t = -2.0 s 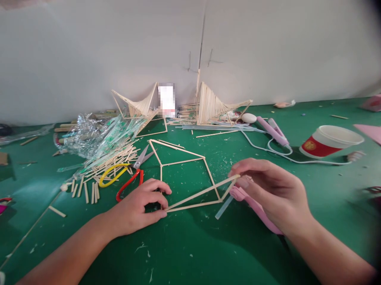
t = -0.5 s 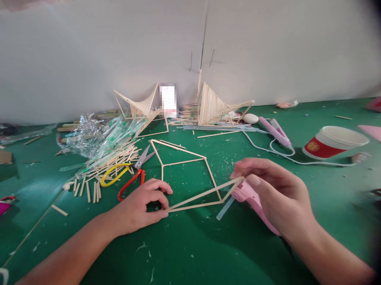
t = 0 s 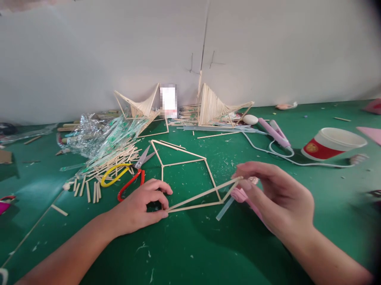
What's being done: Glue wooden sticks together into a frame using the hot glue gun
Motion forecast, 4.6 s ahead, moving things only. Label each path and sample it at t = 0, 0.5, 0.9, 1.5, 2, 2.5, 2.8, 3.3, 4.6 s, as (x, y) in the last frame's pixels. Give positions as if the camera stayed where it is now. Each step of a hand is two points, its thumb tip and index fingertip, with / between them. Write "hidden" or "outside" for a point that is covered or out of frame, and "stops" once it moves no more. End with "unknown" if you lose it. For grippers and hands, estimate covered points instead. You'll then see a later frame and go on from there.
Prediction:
left hand: (166, 213)/(166, 214) (167, 213)/(167, 214) (166, 212)/(167, 213) (166, 213)/(167, 214) (166, 214)/(166, 216) (166, 214)/(167, 215) (165, 215)/(167, 215) (166, 214)/(167, 215) (164, 222)/(167, 215)
right hand: (240, 184)/(239, 171) (237, 184)/(241, 179) (238, 183)/(243, 167) (239, 187)/(239, 172) (239, 181)/(232, 179) (244, 185)/(237, 171) (256, 179)/(239, 173) (257, 187)/(243, 181) (257, 190)/(247, 180)

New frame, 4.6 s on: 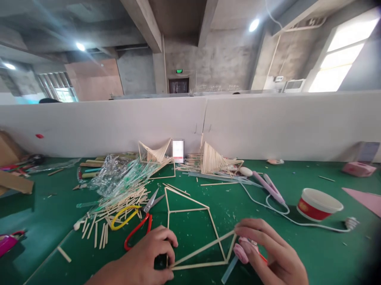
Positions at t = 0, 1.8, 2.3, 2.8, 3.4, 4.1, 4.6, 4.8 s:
left hand: (167, 279)/(172, 269) (169, 269)/(171, 266) (163, 270)/(172, 267) (160, 270)/(170, 267) (161, 265)/(171, 265) (160, 264)/(171, 261) (153, 261)/(159, 258) (159, 263)/(162, 267)

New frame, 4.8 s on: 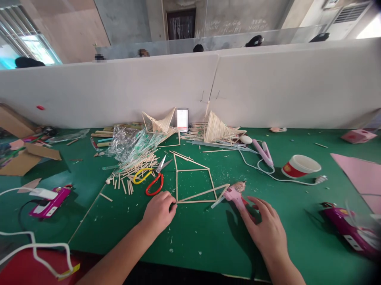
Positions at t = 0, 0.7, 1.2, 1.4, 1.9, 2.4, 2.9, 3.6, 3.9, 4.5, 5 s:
left hand: (174, 203)/(176, 205) (165, 208)/(170, 210) (172, 203)/(174, 204) (175, 204)/(174, 199) (176, 200)/(175, 195) (172, 192)/(181, 190) (179, 218)/(185, 212) (170, 212)/(177, 218) (147, 201)/(156, 201) (192, 269)/(200, 227) (149, 218)/(152, 195)
right hand: (243, 208)/(247, 201) (184, 223)/(183, 205) (186, 219)/(185, 203) (186, 218)/(187, 203) (188, 217)/(187, 202) (189, 215)/(188, 202) (202, 217)/(188, 200) (201, 214)/(190, 201) (200, 210)/(190, 201) (197, 209)/(190, 203) (196, 209)/(188, 206)

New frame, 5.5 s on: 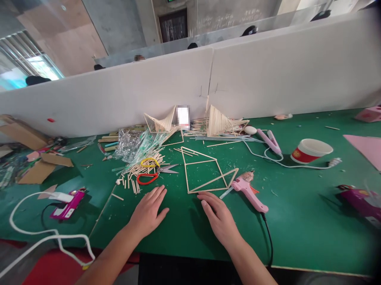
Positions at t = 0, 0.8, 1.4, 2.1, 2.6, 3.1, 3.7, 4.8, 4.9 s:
light pink hot glue gun: (248, 190) (248, 190) (248, 190) (248, 190) (248, 190) (248, 190) (248, 190) (264, 189) (263, 188)
scissors with red and yellow handles: (154, 170) (154, 170) (154, 170) (154, 170) (154, 170) (154, 170) (154, 170) (150, 166) (168, 159)
left hand: (165, 206)/(167, 190) (154, 193)/(155, 195) (135, 180)/(137, 175) (167, 173)/(175, 161) (156, 186)/(152, 163) (165, 193)/(163, 174) (157, 188)/(159, 175) (144, 179)/(148, 174) (149, 178)/(149, 170)
right hand: (203, 201)/(196, 198) (202, 202)/(196, 198) (207, 217)/(201, 203) (137, 225)/(142, 181) (144, 167)/(142, 149) (168, 182)/(153, 158) (259, 201)/(265, 190) (269, 197)/(271, 187) (267, 196)/(269, 188)

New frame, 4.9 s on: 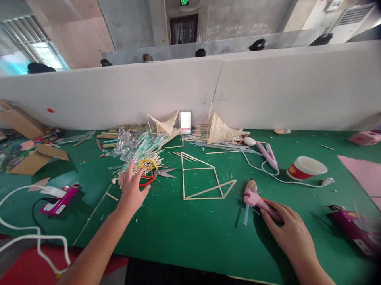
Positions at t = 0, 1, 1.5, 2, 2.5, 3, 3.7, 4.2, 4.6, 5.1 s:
long wooden stick: (221, 152) (221, 152) (221, 152) (202, 154) (179, 157) (183, 170) (186, 170) (187, 175) stops
left hand: (147, 181)/(148, 173) (209, 139)/(208, 135) (224, 160)/(223, 155) (227, 143)/(225, 139) (185, 172)/(185, 171) (187, 181)/(188, 178) (189, 187)/(189, 186) stops
right hand: (263, 210)/(264, 202) (279, 207)/(275, 210) (282, 207)/(277, 213) (286, 208)/(277, 214) (283, 207)/(275, 209) (260, 210)/(263, 201) (261, 208)/(261, 197) (258, 208)/(260, 197) (260, 205)/(260, 198) (201, 192)/(201, 190)

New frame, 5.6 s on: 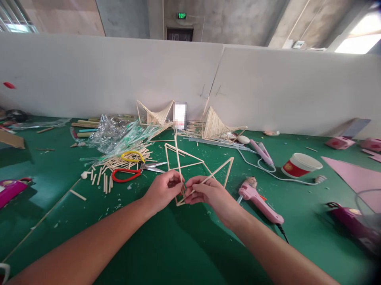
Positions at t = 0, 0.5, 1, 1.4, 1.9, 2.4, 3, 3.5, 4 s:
light pink hot glue gun: (257, 199) (257, 199) (257, 199) (257, 199) (256, 196) (273, 219) (265, 207) (258, 197) (258, 197)
long wooden stick: (179, 165) (182, 172) (189, 176) (187, 176) (184, 186) (182, 183) (181, 184) (180, 183) (179, 181)
left hand: (184, 185)/(184, 184) (189, 193)/(189, 193) (192, 198)/(192, 198) (191, 196)/(192, 197) (195, 201)/(197, 203) (194, 198)/(196, 199) (193, 198)/(195, 199) (190, 197)/(192, 197) (188, 196)/(191, 196)
right hand: (191, 185)/(187, 187) (203, 191)/(198, 187) (225, 173)/(222, 173) (251, 184)/(255, 179) (259, 207)/(259, 196) (259, 220)/(252, 220) unknown

